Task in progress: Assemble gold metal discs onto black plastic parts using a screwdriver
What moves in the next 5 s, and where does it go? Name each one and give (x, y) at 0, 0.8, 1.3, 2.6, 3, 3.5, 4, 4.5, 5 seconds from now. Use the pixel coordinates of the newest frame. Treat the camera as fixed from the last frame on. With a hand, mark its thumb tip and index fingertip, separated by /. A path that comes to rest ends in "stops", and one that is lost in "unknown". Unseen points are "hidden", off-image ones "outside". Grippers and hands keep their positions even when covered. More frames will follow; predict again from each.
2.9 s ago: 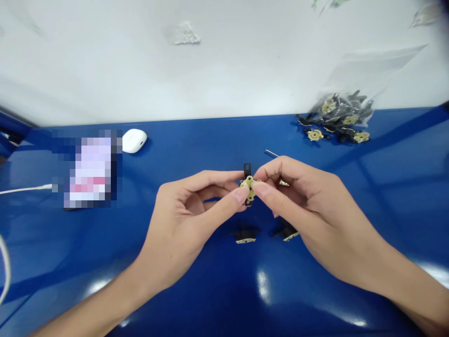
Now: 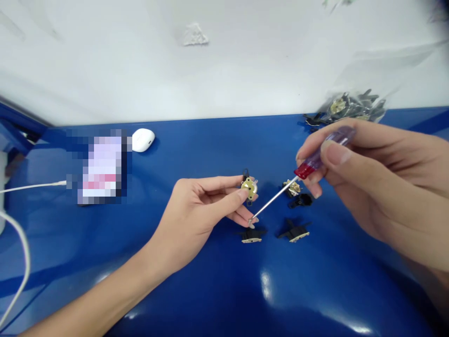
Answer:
black plastic part with gold disc: (249, 187) (257, 196) (254, 194) (254, 191) (254, 191) (253, 189) (251, 185) (254, 189) (256, 193)
screwdriver with red and purple handle: (303, 172) (303, 174) (310, 175) (288, 203) (287, 203) (287, 203) (312, 202) (312, 185) (318, 189)
left hand: (257, 193)/(257, 184) (266, 203)/(274, 189) (262, 198)/(270, 193) (261, 197)/(266, 188) (261, 196)/(266, 188) (261, 194)/(264, 186) (253, 188)/(258, 180) (256, 191)/(261, 181) (263, 201)/(263, 183)
right hand: (312, 147)/(298, 151) (322, 150)/(300, 151) (329, 150)/(309, 154) (282, 188)/(276, 202) (283, 187)/(278, 203) (283, 185)/(288, 209) (304, 166)/(301, 199) (270, 189)/(268, 198) (273, 189)/(280, 208)

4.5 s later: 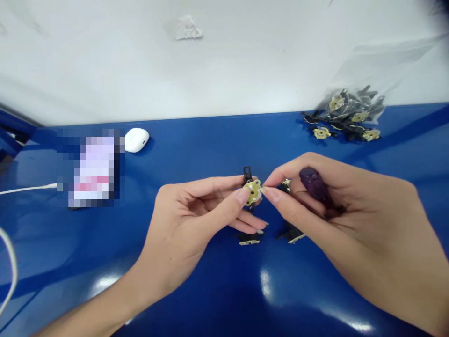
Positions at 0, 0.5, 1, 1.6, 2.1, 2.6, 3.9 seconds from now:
black plastic part with gold disc: (251, 190) (254, 194) (256, 195) (255, 195) (253, 196) (233, 181) (247, 193)
screwdriver with red and purple handle: (314, 186) (320, 191) (317, 190) (313, 192) (310, 193) (325, 181) (311, 196)
tiny silver screw: hidden hidden hidden hidden hidden (250, 208) (233, 222)
left hand: (254, 193)/(259, 182) (262, 203)/(262, 184) (263, 204)/(263, 184) (264, 204)/(263, 183) (263, 212)/(262, 189) (241, 185)/(238, 178) (265, 203)/(265, 186)
right hand: (268, 191)/(267, 199) (272, 190)/(279, 210) (271, 193)/(281, 213) (264, 191)/(273, 210) (262, 192)/(269, 211) (354, 128)/(295, 174) unknown

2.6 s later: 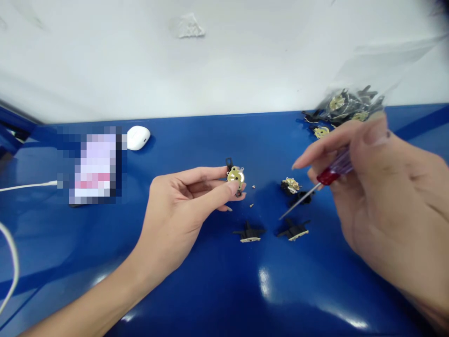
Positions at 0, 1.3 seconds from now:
black plastic part with gold disc: (235, 178) (249, 190)
screwdriver with red and purple handle: (326, 177) (313, 191)
tiny silver screw: (252, 205) (235, 218)
left hand: (242, 182)/(239, 175) (266, 199)/(266, 183)

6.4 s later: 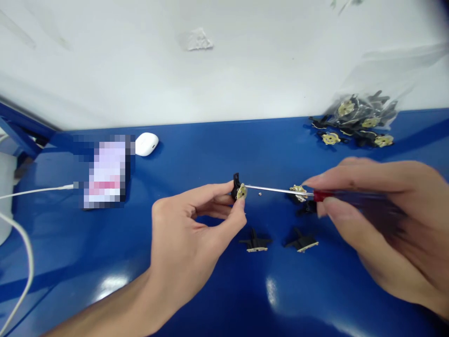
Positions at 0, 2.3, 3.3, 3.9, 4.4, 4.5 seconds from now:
black plastic part with gold disc: (239, 191) (230, 182) (234, 203) (231, 204) (246, 199) (246, 199)
screwdriver with red and purple handle: (321, 196) hidden (350, 190) (356, 191) (352, 205) (349, 204)
tiny silver screw: (260, 194) (260, 194) (262, 200) (265, 207) hidden hidden
left hand: (253, 206)/(248, 189) (254, 189)/(238, 179) (265, 207)/(273, 205) (267, 208)/(264, 213) (256, 185)/(262, 193) (255, 185)/(262, 193)

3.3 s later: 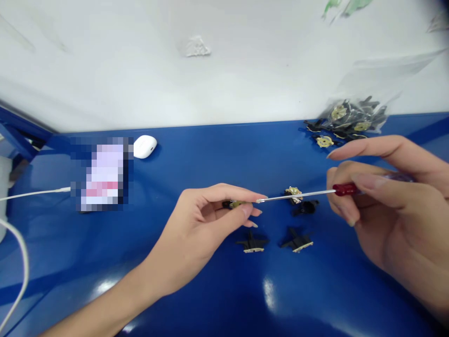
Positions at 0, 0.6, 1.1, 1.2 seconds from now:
black plastic part with gold disc: (233, 203) (230, 204) (244, 199) (245, 200)
screwdriver with red and purple handle: (342, 190) (348, 191) (344, 204) (341, 203)
left hand: (263, 207)/(271, 205) (265, 208)/(262, 213) (254, 186)/(260, 194) (253, 186)/(260, 193)
right hand: (341, 178)/(334, 159) (344, 179)/(338, 159) (346, 195)/(335, 199) (343, 200)/(331, 202)

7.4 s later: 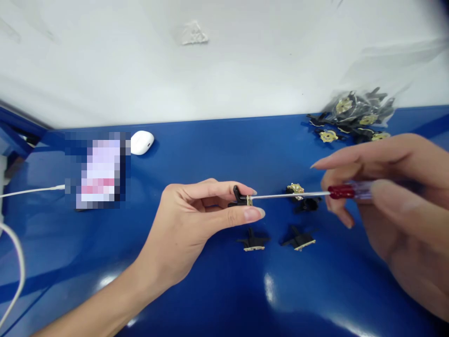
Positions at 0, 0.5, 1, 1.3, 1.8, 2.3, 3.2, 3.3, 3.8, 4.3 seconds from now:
black plastic part with gold disc: (243, 199) (242, 196) (242, 199) (241, 198) (240, 199) (237, 193) (245, 194) (246, 193) (246, 189) (252, 192)
screwdriver with red and purple handle: hidden (338, 197) (333, 195) (332, 193) (326, 190) (327, 192) (319, 165) (318, 165) stops
left hand: (258, 219)/(255, 205) (261, 211)/(253, 202) (264, 213)/(254, 202) (265, 211)/(253, 205) (261, 215)/(257, 201) (258, 208)/(249, 193) (258, 192)/(254, 170) (259, 195)/(261, 171) (245, 192)/(248, 165) (252, 200)/(253, 169)

